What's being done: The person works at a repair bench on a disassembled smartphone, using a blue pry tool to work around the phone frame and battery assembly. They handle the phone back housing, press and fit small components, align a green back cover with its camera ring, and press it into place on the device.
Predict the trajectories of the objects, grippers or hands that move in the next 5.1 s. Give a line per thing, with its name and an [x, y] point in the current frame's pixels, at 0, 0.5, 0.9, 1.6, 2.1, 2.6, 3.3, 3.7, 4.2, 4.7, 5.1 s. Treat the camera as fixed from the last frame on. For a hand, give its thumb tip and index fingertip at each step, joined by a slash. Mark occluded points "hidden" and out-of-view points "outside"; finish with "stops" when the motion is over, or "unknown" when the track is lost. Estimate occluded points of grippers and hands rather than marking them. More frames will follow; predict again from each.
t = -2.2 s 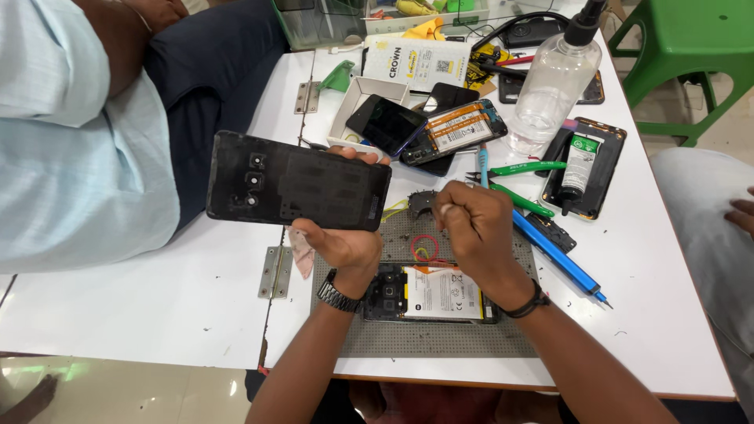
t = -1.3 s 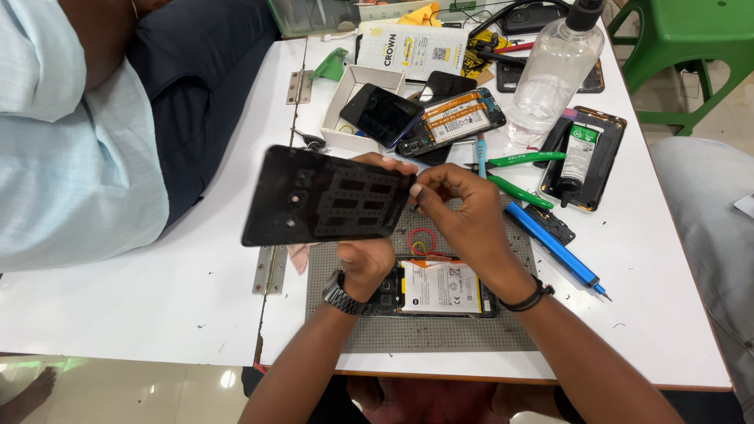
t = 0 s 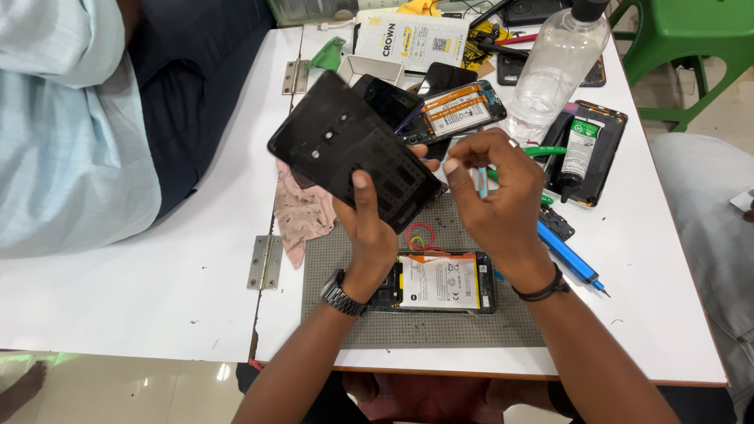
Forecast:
phone back cover, black inside and green outside: [356, 153] [391, 152] [411, 148] [397, 143] [428, 151] [438, 145] [416, 151] [418, 165] [412, 169] [402, 172] [390, 175]
left hand: [360, 175]/[397, 148] [402, 181]/[419, 185] [417, 182]/[420, 170] [400, 170]/[407, 185] [422, 179]/[419, 180] [427, 178]/[421, 181] [412, 160]/[407, 178] [388, 143]/[366, 113] [375, 143]/[363, 127] [370, 152]/[366, 147] [365, 155]/[361, 153]
right hand: [451, 161]/[461, 156] [441, 164]/[449, 155] [447, 157]/[457, 161] [439, 160]/[444, 156] [441, 164]/[450, 161] [457, 163]/[465, 161] [452, 150]/[447, 135] [439, 158]/[445, 142] [436, 158]/[435, 142] [435, 175]/[415, 157] [419, 192]/[402, 169]

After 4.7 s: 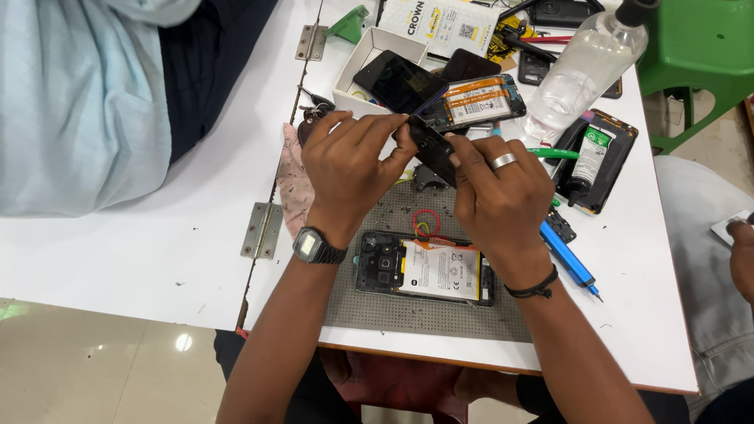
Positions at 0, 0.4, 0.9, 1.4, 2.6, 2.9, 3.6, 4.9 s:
phone back cover, black inside and green outside: [434, 150] [420, 152] [429, 153] [426, 152] [450, 155] [450, 154] [440, 155] [436, 151]
left hand: [404, 124]/[400, 118] [394, 128]/[391, 125] [401, 129]/[400, 117] [400, 128]/[397, 122] [385, 109]/[391, 107] [397, 122]/[392, 110] [392, 120]/[385, 112] [395, 122]/[395, 112]
right hand: [466, 157]/[451, 135] [447, 174]/[436, 146] [456, 163]/[447, 146] [451, 167]/[443, 144] [479, 141]/[479, 127] [475, 141]/[475, 128] [465, 147]/[468, 134] [444, 163]/[455, 141]

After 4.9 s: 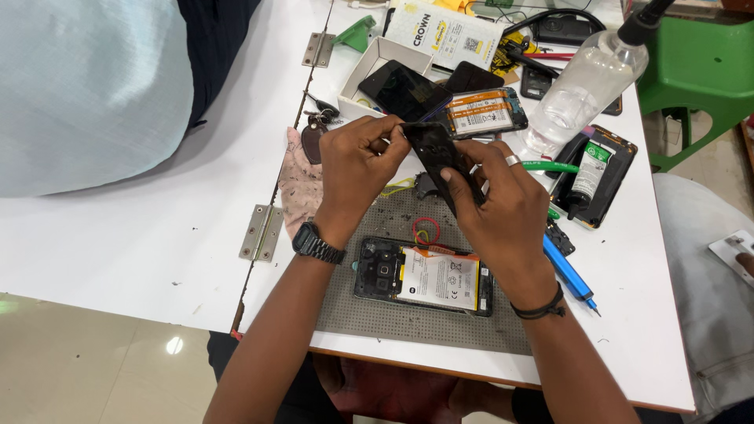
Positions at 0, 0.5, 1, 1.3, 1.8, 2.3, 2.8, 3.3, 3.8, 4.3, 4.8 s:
phone back cover, black inside and green outside: [439, 159] [430, 168] [433, 177] [455, 173] [436, 171] [425, 177] [436, 189] [456, 182] [456, 172] [468, 159] [461, 166]
left hand: [399, 129]/[400, 119] [403, 143]/[396, 136] [401, 153]/[387, 152] [400, 139]/[405, 127] [401, 139]/[400, 130] [396, 152]/[382, 153] [371, 139]/[359, 140] [394, 128]/[382, 134] [411, 131]/[407, 114] [392, 151]/[382, 144] [377, 160]/[370, 158]
right hand: [447, 171]/[459, 150] [443, 173]/[446, 150] [440, 176]/[446, 154] [459, 158]/[469, 140] [443, 170]/[452, 153] [436, 184]/[436, 167] [449, 181]/[455, 160] [465, 160]/[469, 146] [457, 173]/[463, 149] [473, 194]/[486, 161] [468, 189]/[475, 166]

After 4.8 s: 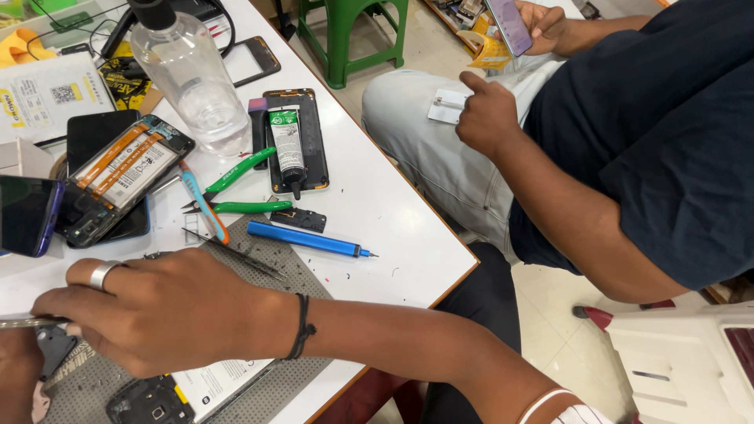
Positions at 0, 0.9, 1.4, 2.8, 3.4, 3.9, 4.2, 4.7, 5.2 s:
phone back cover, black inside and green outside: [33, 322] [37, 380] [105, 228] [90, 326] [82, 335] [95, 331] [72, 354] [86, 350] [75, 343]
left hand: [47, 310]/[36, 314] [45, 333]/[46, 340] [44, 329]/[52, 338] outside outside outside outside outside [50, 358]/[23, 365]
right hand: [85, 324]/[56, 302] outside/[36, 349] [82, 263]/[81, 194] [57, 269]/[16, 271] [48, 301]/[33, 293] [69, 295]/[58, 285] [23, 342]/[25, 302] [24, 334]/[42, 312] [26, 314]/[17, 288]

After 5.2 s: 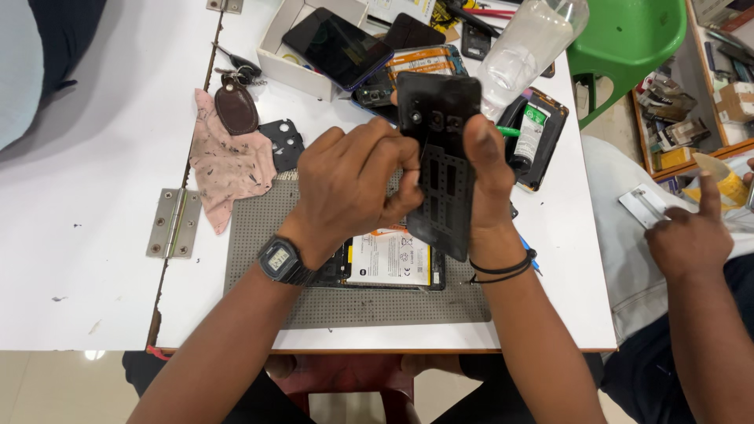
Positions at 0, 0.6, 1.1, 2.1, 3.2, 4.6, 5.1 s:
phone back cover, black inside and green outside: [441, 165] [449, 164] [433, 167] [488, 158] [429, 175] [416, 201] [421, 193]
left hand: [416, 162]/[402, 154] [375, 171]/[366, 175] [419, 156]/[405, 128] [353, 79]/[359, 65] [396, 128]/[379, 78] [361, 113]/[347, 116] [351, 97]/[346, 105]
right hand: [487, 126]/[417, 103] [513, 114]/[423, 92] [450, 143]/[417, 107] [586, 118]/[467, 82] [460, 135]/[400, 113] [398, 148]/[369, 138] [406, 141]/[376, 154]

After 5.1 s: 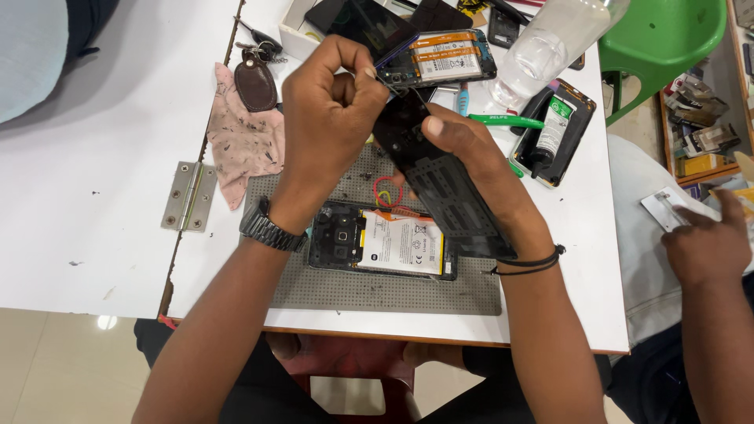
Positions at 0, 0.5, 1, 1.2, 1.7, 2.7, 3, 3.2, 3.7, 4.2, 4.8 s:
phone back cover, black inside and green outside: [442, 177] [445, 181] [448, 185] [459, 184] [467, 169] [495, 155] [491, 155] [489, 151] [494, 137] [457, 145] [439, 153]
left hand: [375, 74]/[369, 82] [367, 91]/[353, 116] [419, 119]/[344, 125] [431, 129]/[348, 123] [397, 83]/[330, 125] [393, 74]/[384, 108] [395, 84]/[395, 71] [400, 106]/[396, 44] [435, 108]/[429, 101] [418, 116]/[416, 108] [402, 115]/[402, 111]
right hand: [430, 120]/[396, 135] [427, 126]/[403, 116] [430, 129]/[400, 119] [441, 122]/[403, 127] [496, 97]/[419, 99] [572, 82]/[455, 88] [569, 87]/[452, 87] [568, 81]/[454, 84] [571, 84]/[482, 79] [493, 120]/[443, 77] [469, 136]/[425, 82]

